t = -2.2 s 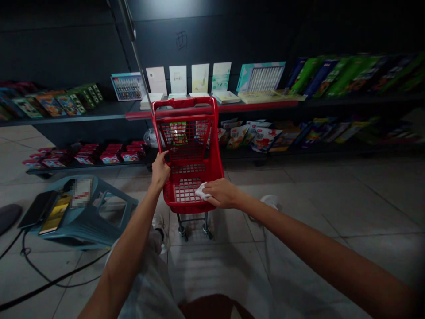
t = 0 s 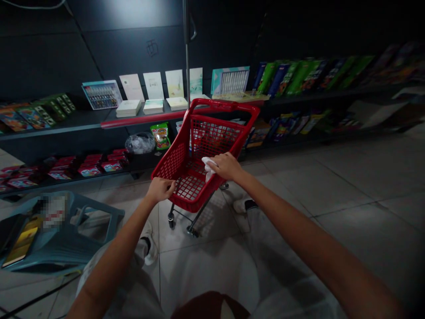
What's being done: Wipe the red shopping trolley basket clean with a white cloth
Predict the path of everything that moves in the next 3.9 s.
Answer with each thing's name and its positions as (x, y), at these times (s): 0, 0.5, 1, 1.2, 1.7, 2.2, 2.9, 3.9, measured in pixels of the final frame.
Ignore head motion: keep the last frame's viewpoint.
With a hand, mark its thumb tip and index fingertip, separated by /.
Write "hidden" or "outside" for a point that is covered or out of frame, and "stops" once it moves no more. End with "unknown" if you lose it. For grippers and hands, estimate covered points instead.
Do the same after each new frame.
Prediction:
red shopping trolley: (202, 159) (210, 156) (214, 155) (213, 156) (218, 157) (224, 155) (230, 154) (231, 156)
white cloth: (209, 166) (204, 164) (226, 149) (245, 138) (252, 138) (207, 164) hidden (211, 162)
left hand: (175, 183)/(170, 193) (193, 189)/(189, 190) (187, 183)/(182, 187) (188, 185)/(181, 186) (189, 186)/(182, 187) (191, 185)/(185, 186) (192, 186)/(188, 185) (190, 186)/(184, 189)
right hand: (208, 162)/(208, 161) (203, 161)/(205, 164) (228, 152)/(226, 147) (246, 144)/(246, 141) (254, 148)/(252, 147) (215, 168)/(210, 162) (189, 176)/(192, 179) (215, 170)/(208, 165)

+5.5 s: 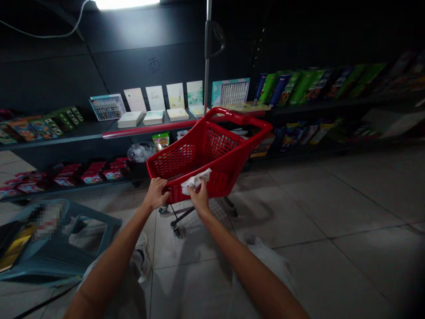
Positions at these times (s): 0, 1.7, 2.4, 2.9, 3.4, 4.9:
white cloth: (195, 182) (180, 198) (204, 185) (226, 179) (214, 183) (195, 200)
right hand: (190, 186)/(196, 178) (175, 197)/(181, 194) (206, 177)/(208, 179) (232, 170)/(234, 171) (211, 178)/(214, 177) (188, 197)/(194, 195)

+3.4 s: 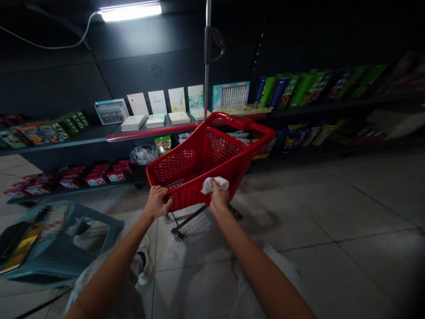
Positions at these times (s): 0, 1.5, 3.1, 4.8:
white cloth: (214, 184) (196, 201) (188, 187) hidden
left hand: (171, 196)/(166, 201) (172, 194)/(164, 201) (169, 184)/(164, 193) (175, 189)/(171, 177)
right hand: (212, 179)/(215, 179) (190, 198)/(195, 197) (187, 189)/(181, 183) unknown

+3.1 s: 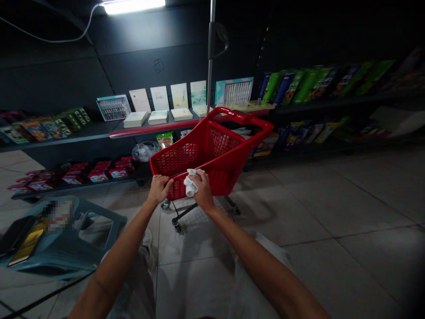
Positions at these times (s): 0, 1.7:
left hand: (173, 180)/(168, 189) (179, 185)/(175, 174)

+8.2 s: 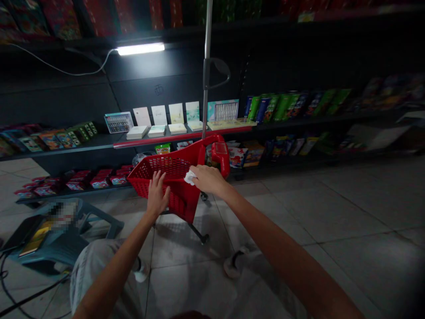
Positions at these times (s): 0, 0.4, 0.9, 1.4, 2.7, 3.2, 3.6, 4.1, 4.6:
red shopping trolley: (181, 177) (180, 175) (176, 178) (177, 178) (178, 175) (178, 175) (176, 174) (171, 175) (163, 174)
white cloth: (191, 178) (185, 180) (184, 176) (213, 150) (182, 169) (176, 177) (196, 155) (202, 156) (192, 159)
left hand: (169, 187)/(167, 173) (179, 182)/(183, 182) (171, 182)/(172, 187) (155, 183)/(160, 188) unknown
right hand: (193, 177)/(192, 175) (189, 181)/(186, 182) (190, 173)/(185, 173) (217, 151)/(213, 146) (177, 187)/(174, 184) (173, 185)/(172, 182) (199, 158)/(196, 155) (203, 154)/(200, 151) (193, 158)/(191, 156)

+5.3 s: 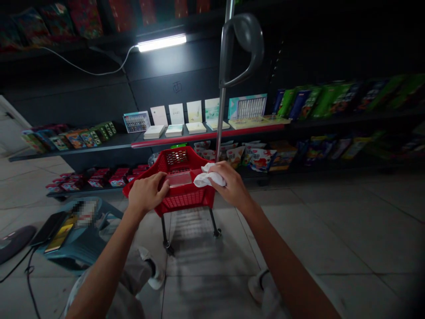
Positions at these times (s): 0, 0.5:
white cloth: (209, 176) (239, 165)
right hand: (208, 179)/(207, 174) (256, 168)/(254, 161)

